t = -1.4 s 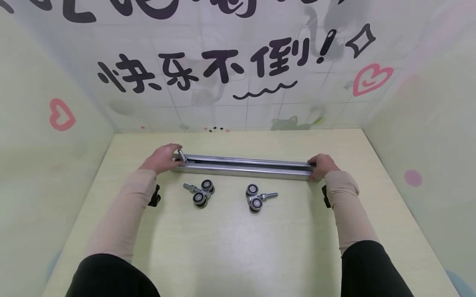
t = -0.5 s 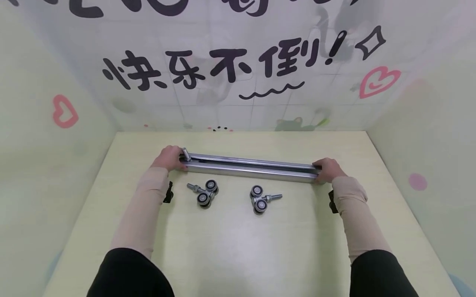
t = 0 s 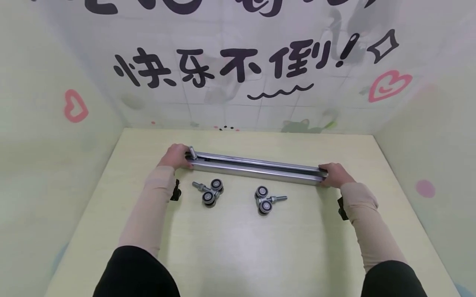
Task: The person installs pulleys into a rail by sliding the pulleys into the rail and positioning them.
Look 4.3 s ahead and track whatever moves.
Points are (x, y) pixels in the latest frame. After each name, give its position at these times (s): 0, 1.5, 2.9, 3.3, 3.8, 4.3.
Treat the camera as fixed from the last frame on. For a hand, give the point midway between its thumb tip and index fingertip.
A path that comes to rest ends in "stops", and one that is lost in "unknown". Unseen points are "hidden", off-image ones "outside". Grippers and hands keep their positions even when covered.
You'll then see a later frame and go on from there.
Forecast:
right hand: (313, 175) (278, 194) (275, 198) (276, 197) (275, 195) (270, 192)

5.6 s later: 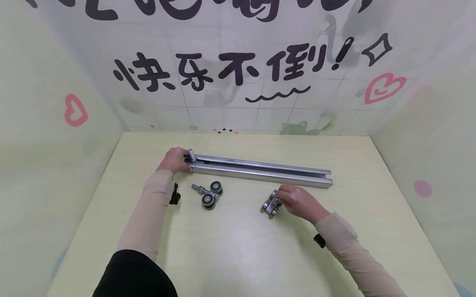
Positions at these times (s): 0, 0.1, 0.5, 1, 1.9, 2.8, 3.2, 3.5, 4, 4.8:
metal pulley with black wheels and threaded bolt: (271, 205) (272, 205) (275, 204) (275, 204) (276, 204) (275, 203) (283, 200) (290, 197) (306, 194) (328, 194)
right hand: (271, 198) (272, 197) (273, 197) (271, 198) (272, 196) (273, 196) (281, 192) (289, 188) (306, 184) (331, 184)

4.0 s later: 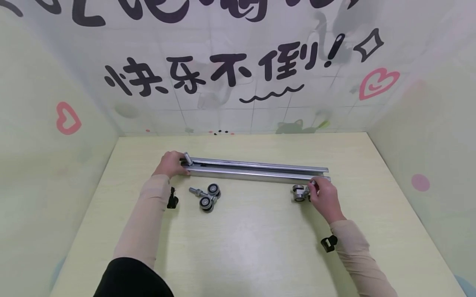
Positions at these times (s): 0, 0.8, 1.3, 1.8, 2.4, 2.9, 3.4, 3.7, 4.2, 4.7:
metal pulley with black wheels and threaded bolt: (303, 193) (326, 192) (336, 192) (340, 189) (338, 180) (336, 178) (333, 177) (331, 176) (328, 174) (320, 173)
right hand: (303, 183) (328, 182) (340, 182) (344, 178) (342, 171) (339, 168) (334, 166) (332, 166) (326, 167) (316, 166)

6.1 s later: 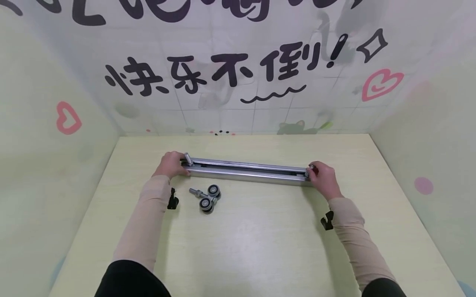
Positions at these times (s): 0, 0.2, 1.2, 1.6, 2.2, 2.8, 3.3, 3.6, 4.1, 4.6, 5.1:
left hand: (182, 167) (182, 167) (183, 168) (189, 159) (232, 148) (279, 149) (305, 158) (312, 161) (311, 168) (311, 168) (306, 168)
right hand: (302, 168) (304, 169) (304, 180) stops

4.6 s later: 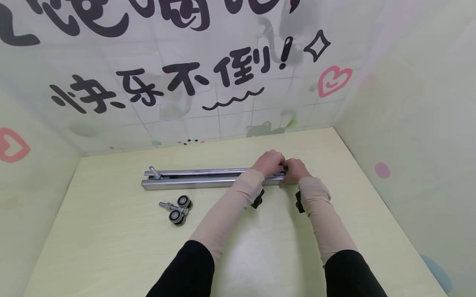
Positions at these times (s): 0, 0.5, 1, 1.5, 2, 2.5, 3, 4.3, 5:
metal pulley with black wheels and threaded bolt: (281, 172) (277, 172) (271, 172) (262, 172) (253, 174) (245, 173) (238, 173) (229, 173) (229, 172)
left hand: (276, 167) (271, 168) (265, 167) (256, 167) (245, 168) (237, 168) (229, 168) (221, 169) (223, 165)

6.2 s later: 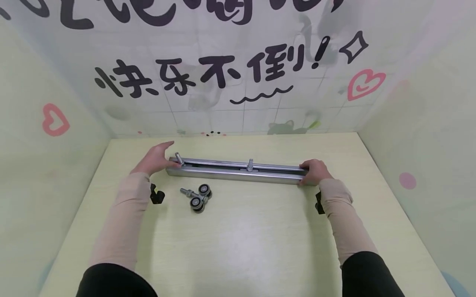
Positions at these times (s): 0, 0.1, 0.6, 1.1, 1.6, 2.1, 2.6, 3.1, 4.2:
left hand: (171, 154) (172, 157) (177, 167) stops
right hand: (293, 175) (293, 174) (292, 176) (293, 175) (291, 173) (274, 158) (225, 160) (191, 176) (180, 191)

